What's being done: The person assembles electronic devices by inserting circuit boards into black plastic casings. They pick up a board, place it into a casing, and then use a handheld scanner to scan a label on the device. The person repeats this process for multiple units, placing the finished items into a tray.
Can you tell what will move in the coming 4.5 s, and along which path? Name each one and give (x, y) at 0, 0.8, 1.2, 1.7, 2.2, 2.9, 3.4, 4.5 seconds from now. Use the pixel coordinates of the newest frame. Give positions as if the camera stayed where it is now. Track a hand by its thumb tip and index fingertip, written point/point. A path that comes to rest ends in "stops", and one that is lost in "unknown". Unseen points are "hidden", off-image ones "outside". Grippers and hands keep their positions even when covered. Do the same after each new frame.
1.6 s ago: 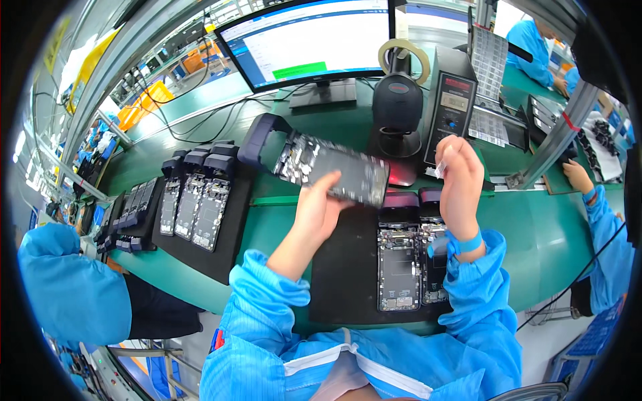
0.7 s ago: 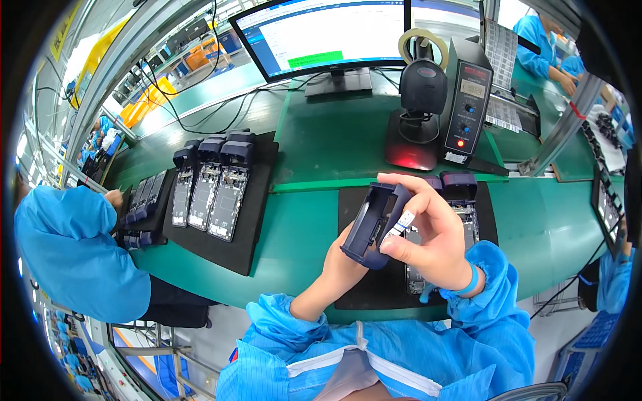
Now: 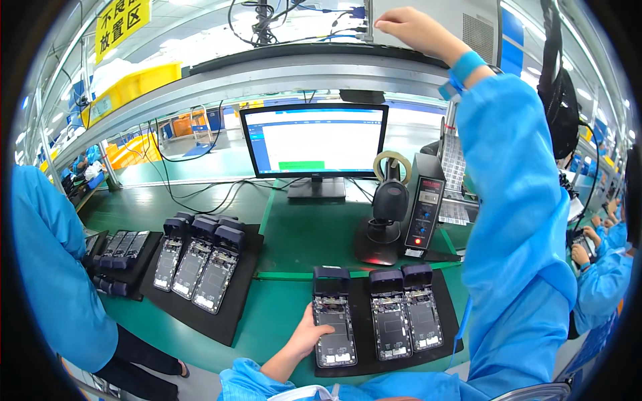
open device with dark casing: (390, 316) (390, 316) (390, 316) (390, 316) (390, 316) (399, 314) (357, 322) (329, 268)
small white barcode label: hidden hidden hidden hidden hidden (410, 251) (419, 235) hidden
left hand: (333, 330)/(324, 301) (335, 332)/(323, 302) (335, 331)/(322, 301) (327, 327)/(311, 295) (350, 329)/(345, 301) (389, 330)/(390, 318) (347, 345)/(360, 320) (350, 281)/(348, 267)
right hand: (379, 25)/(381, 28) (329, 27)/(344, 36) (340, 24)/(359, 35) (340, 18)/(356, 30) (355, 13)/(360, 16) (469, 230)/(469, 241) (430, 228)/(428, 236) (525, 315)/(522, 285)

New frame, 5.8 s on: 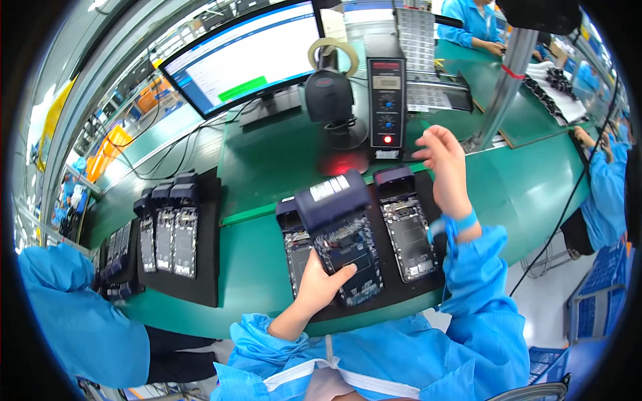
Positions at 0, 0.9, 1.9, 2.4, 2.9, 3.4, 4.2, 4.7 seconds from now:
open device with dark casing: (342, 239) (352, 240) (357, 246) stops
open device with dark casing: (406, 226) (406, 226) (310, 178) (284, 155) (314, 215) (334, 249) (432, 241) (430, 242)
small white barcode label: (329, 187) (339, 188) hidden hidden hidden hidden (343, 192) (343, 192)
small white barcode label: (386, 154) (372, 146) (474, 235) (460, 243) (356, 228) (355, 263) (433, 184) (430, 189)
left hand: (355, 266)/(341, 238) (386, 283)/(387, 249) (338, 189)/(341, 178) (303, 154)/(311, 150) (336, 232)/(326, 210) (347, 255)/(325, 218) (310, 286)/(289, 262) (309, 286)/(291, 264)
right hand: (430, 134)/(426, 132) (383, 140)/(378, 142) (466, 274)/(472, 215) (459, 276)/(467, 222) (343, 269)/(352, 216) (324, 292)/(341, 251) (441, 243)/(446, 222) (445, 242)/(452, 223)

